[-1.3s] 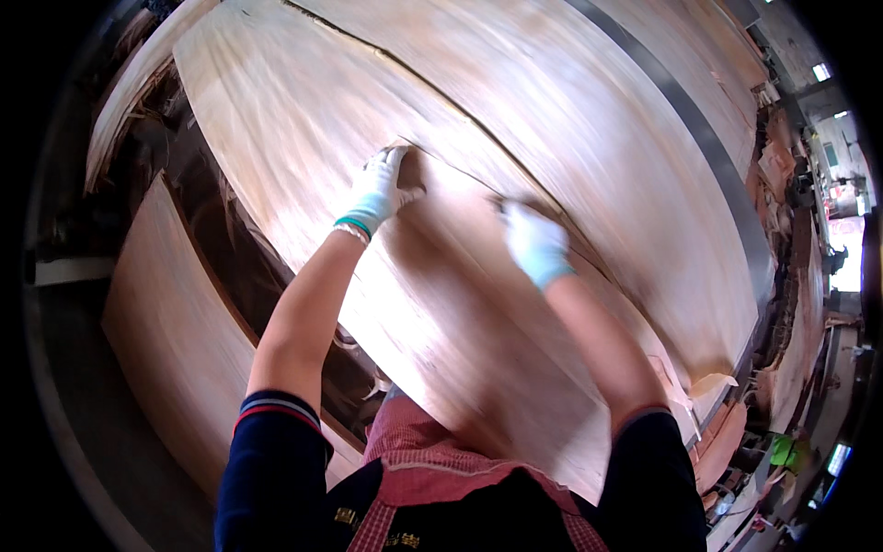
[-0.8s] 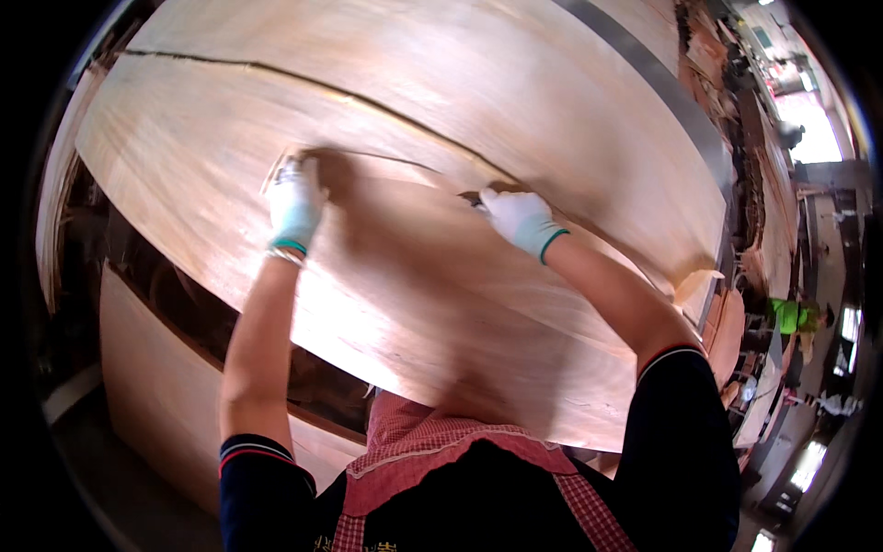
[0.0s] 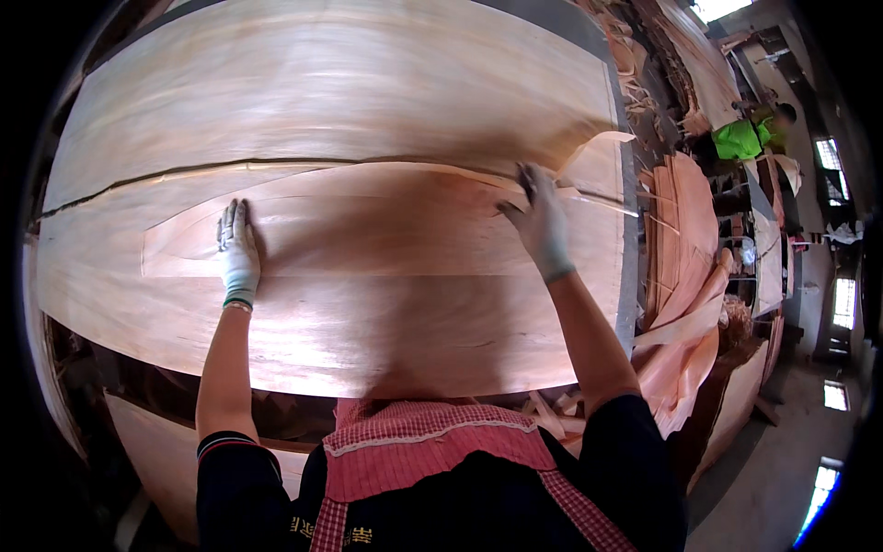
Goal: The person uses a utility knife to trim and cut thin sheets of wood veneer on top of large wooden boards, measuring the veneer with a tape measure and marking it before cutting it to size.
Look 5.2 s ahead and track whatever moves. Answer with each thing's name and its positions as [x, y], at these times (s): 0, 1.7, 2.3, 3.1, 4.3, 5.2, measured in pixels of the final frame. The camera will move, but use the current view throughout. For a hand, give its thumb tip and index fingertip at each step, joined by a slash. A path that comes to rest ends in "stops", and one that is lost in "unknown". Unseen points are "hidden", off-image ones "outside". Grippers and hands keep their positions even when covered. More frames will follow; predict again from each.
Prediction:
dark utility knife: [524, 178] [791, 495] [56, 386] hidden [68, 227] [66, 226]
long narrow veneer strip: [370, 221] [322, 427] [117, 402] [57, 336] [69, 234] [65, 234]
left hand: [250, 223]/[244, 197] [217, 392]/[206, 359] [195, 492]/[200, 474] [72, 380]/[77, 375] [56, 231]/[56, 226] [57, 236]/[54, 228]
right hand: [516, 202]/[528, 179] [779, 517]/[814, 483] [57, 391]/[55, 382] unknown

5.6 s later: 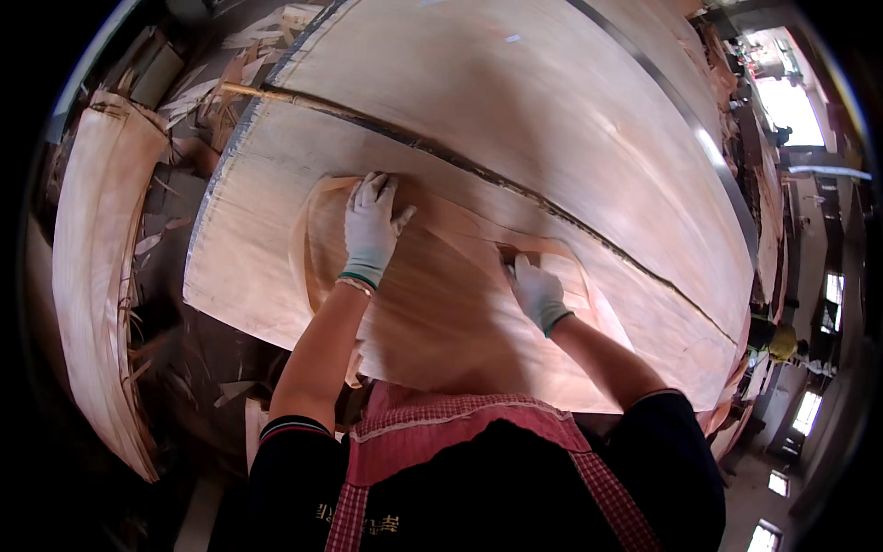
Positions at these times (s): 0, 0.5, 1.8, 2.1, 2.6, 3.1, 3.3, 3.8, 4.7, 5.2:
dark utility knife: [508, 257] [558, 287] [533, 412] [550, 400] [550, 485] [660, 447] [656, 430] [493, 385] [495, 297] [588, 352]
long narrow veneer strip: [448, 224] [455, 231] [375, 378] [335, 451] hidden hidden hidden hidden hidden hidden
white tape strip: hidden hidden hidden hidden [537, 482] [663, 430] [664, 417] [461, 356] [477, 248] [580, 328]
left hand: [410, 206]/[393, 178] [410, 188]/[423, 164] [225, 450]/[211, 439] [293, 402]/[282, 335] [529, 324]/[546, 297] [619, 432]/[625, 417] [664, 427]/[664, 423] [442, 317]/[440, 312] [452, 196]/[451, 170] [480, 176]/[476, 150]
right hand: [509, 269]/[521, 266] [551, 291]/[558, 277] [526, 422]/[525, 407] [542, 406]/[535, 402] [544, 491]/[541, 489] [655, 443]/[652, 439] [652, 430]/[651, 428] [487, 390]/[489, 381] [482, 279]/[479, 287] [580, 344]/[577, 345]

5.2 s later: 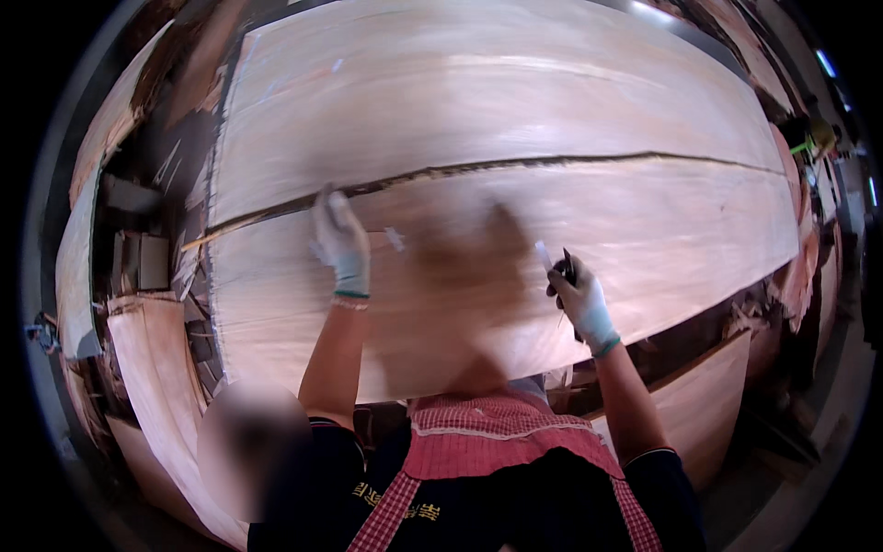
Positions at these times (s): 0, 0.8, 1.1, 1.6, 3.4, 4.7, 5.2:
dark utility knife: [568, 275] [715, 318] [722, 249] [745, 220] [778, 265] [477, 493] [277, 438]
white tape strip: [544, 257] [711, 290] [717, 223] [737, 210] hidden hidden hidden
left hand: [348, 199]/[336, 182] [711, 270]/[710, 269] [717, 204]/[717, 199] [719, 206]/[721, 189] [756, 235]/[757, 224] unknown
right hand: [552, 273]/[553, 275] [712, 313]/[708, 317] [718, 240]/[714, 244] [742, 220]/[740, 221] [782, 249]/[778, 257] [480, 502]/[485, 495] [277, 448]/[283, 434]

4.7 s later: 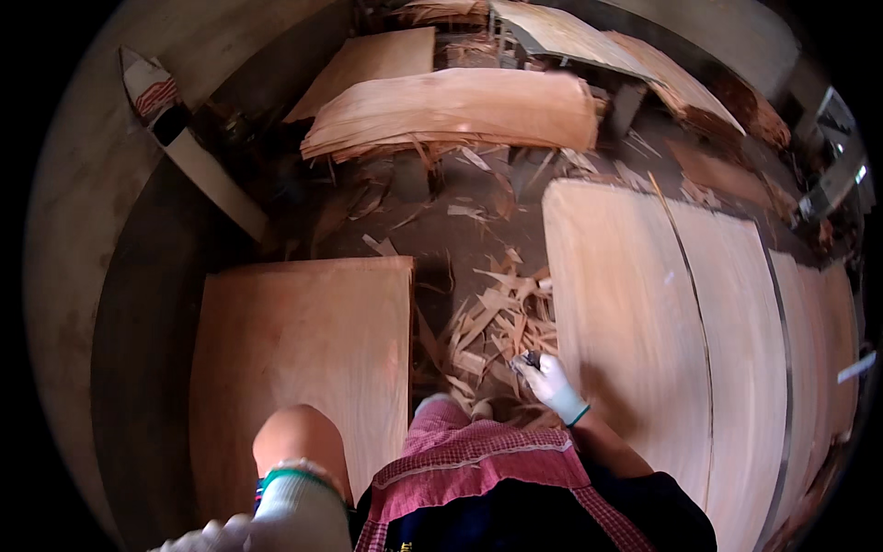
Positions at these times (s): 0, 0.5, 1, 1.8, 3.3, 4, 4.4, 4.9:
dark utility knife: [528, 360] [563, 207] [600, 228] [594, 230] [738, 229] [656, 243] [699, 223] [587, 180]
large wood veneer sheet: [697, 352] [697, 352] [697, 352] [697, 352] [738, 340] [666, 382] [694, 324] [627, 337]
long thin bamboo stick: [705, 345] [705, 345] [705, 345] [693, 330] [767, 255] [711, 202] [699, 195] hidden
right hand: [515, 362]/[516, 369] [556, 203]/[562, 213] [598, 224]/[601, 234] [593, 222]/[590, 230] [747, 231]/[742, 235] [660, 242]/[658, 245] [706, 217]/[699, 233] [607, 187]/[601, 197]

